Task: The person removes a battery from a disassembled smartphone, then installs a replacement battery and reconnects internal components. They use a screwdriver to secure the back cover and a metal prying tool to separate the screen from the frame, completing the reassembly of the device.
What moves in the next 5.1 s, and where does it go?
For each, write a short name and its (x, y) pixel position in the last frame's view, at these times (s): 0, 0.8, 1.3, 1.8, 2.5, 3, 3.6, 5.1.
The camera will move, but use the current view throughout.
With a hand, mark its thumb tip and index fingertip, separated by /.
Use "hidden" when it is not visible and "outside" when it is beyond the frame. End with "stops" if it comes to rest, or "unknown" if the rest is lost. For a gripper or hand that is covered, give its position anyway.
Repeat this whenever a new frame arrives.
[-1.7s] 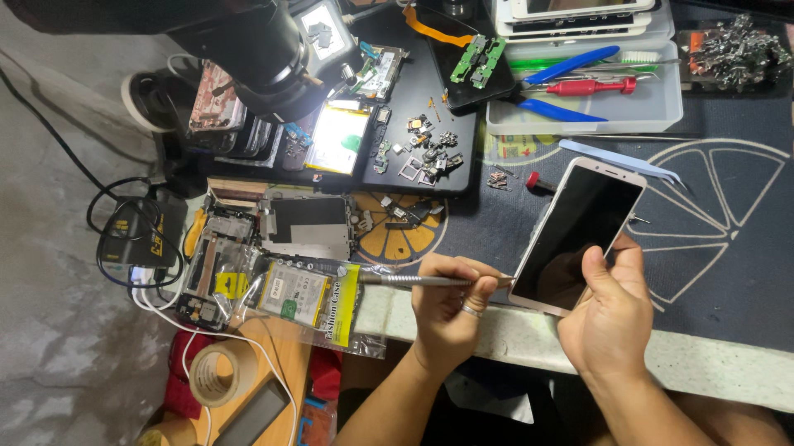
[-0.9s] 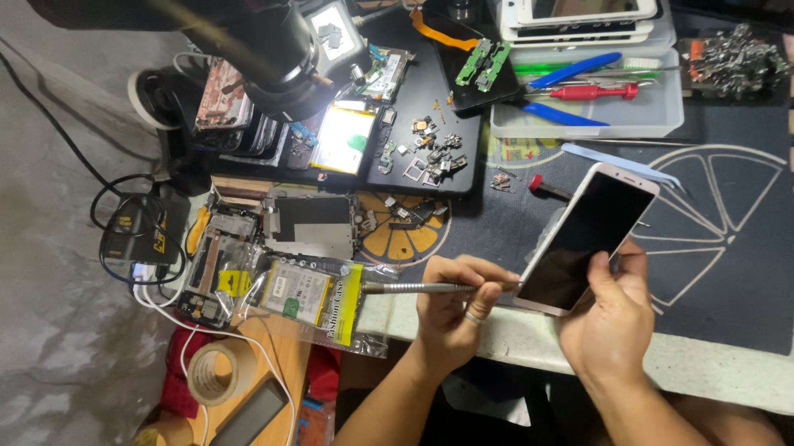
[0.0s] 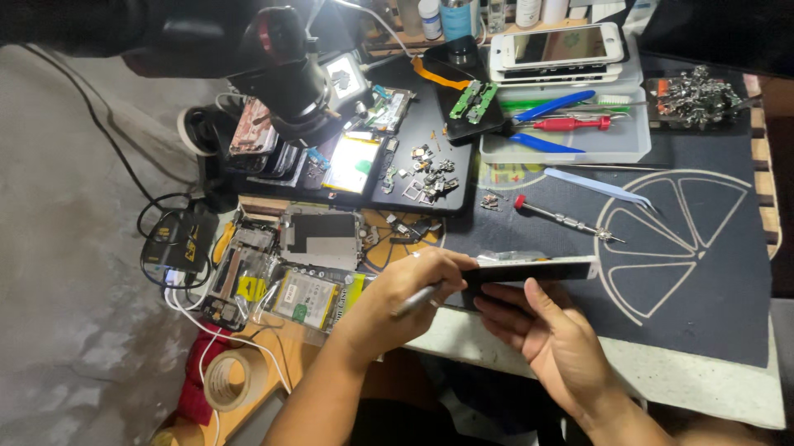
metal prying tool: (422, 297) (429, 295) (433, 251) (439, 252) (442, 252) (444, 254) (395, 291) (411, 296)
white smartphone frame: (531, 263) (531, 268) (528, 281) (533, 287) (535, 290) (534, 290) stops
smartphone screen panel: (530, 274) (519, 288) (524, 290) (524, 295) stops
left hand: (448, 288)/(455, 282) (470, 284)/(468, 278) (472, 280)/(465, 263) (474, 279)/(465, 268) (475, 282)/(464, 267) (477, 284)/(466, 272) (440, 294)/(423, 284) (451, 300)/(439, 284)
right hand: (534, 283)/(500, 278) (525, 307)/(525, 280) (506, 314)/(498, 292) (495, 315)/(502, 293) (489, 318)/(503, 295) stops

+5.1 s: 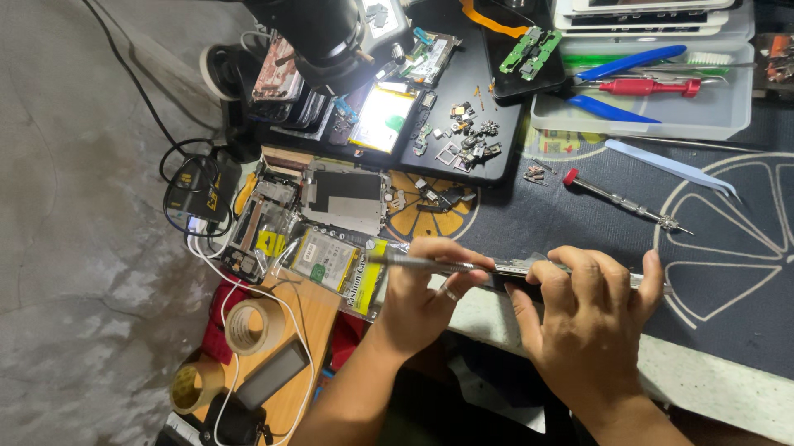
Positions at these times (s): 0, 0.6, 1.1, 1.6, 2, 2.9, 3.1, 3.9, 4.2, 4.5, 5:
metal prying tool: (432, 265) (437, 239) (435, 233) (439, 244) (481, 259) (597, 269) (572, 258) (466, 262) (466, 257) (465, 257) (449, 244)
white smartphone frame: (566, 274) (569, 276) (587, 264) (582, 263) (589, 263) (588, 255) (591, 256) (585, 259) (590, 255) (590, 254) (587, 246)
smartphone screen panel: (561, 281) (565, 285) (594, 273) (590, 272) (602, 273) hidden hidden (594, 272) (598, 274) (594, 281) (575, 293)
left hand: (476, 274)/(464, 255) (478, 265)/(459, 238) (482, 260)/(461, 234) (489, 260)/(468, 237) (533, 265)/(518, 248) (660, 280)/(643, 259) (640, 270)/(621, 248) (532, 261)/(518, 252) (533, 256)/(519, 248) (533, 255)/(522, 247) (519, 248)/(502, 235)
right hand: (510, 294)/(536, 272) (510, 300)/(537, 281) (670, 265)/(695, 268) (657, 276)/(675, 267) (659, 274)/(676, 267) (674, 266)/(684, 260) (671, 267)/(680, 260) (661, 286)/(644, 271) (655, 303)/(638, 288) (655, 319)/(640, 302) (647, 339)/(652, 307)

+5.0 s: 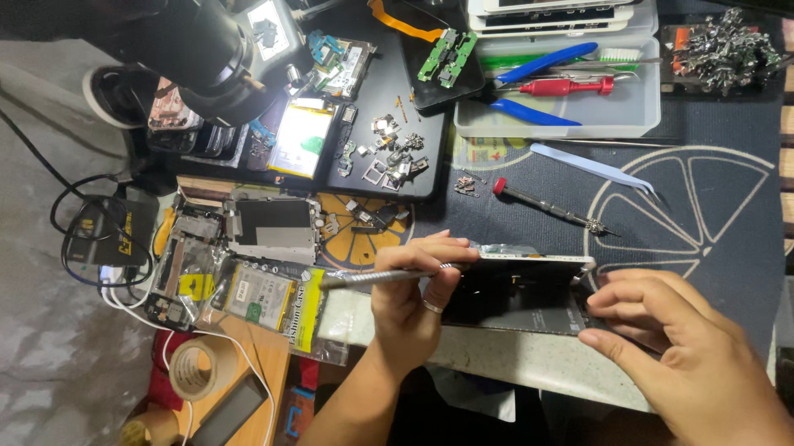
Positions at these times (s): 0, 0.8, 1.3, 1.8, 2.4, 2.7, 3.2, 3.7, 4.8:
metal prying tool: (378, 275) (377, 245) (374, 246) (337, 307) (402, 342) (419, 332) (429, 336) (435, 338) (438, 333)
white smartphone frame: (519, 264) (507, 260) (505, 267) (520, 253) (527, 255) (525, 250) (527, 239) (524, 237) (533, 223)
smartphone screen panel: (516, 307) (504, 317) (500, 326) (500, 326) (504, 333) (510, 328) (516, 320) stops
left hand: (453, 270)/(433, 260) (430, 246)/(410, 236) (426, 246)/(407, 236) (364, 303)/(365, 285) (436, 328)/(424, 318) (455, 330)/(434, 323) (479, 355)/(440, 328) (479, 344)/(446, 326) (479, 343)/(446, 327)
right hand: (591, 340)/(594, 306) (573, 345)/(585, 314) (589, 283)/(607, 267) (585, 257)/(589, 251) (594, 258)/(598, 258) (599, 259)/(607, 259) (600, 235)/(592, 239) (595, 248)/(585, 229) (618, 234)/(604, 218)

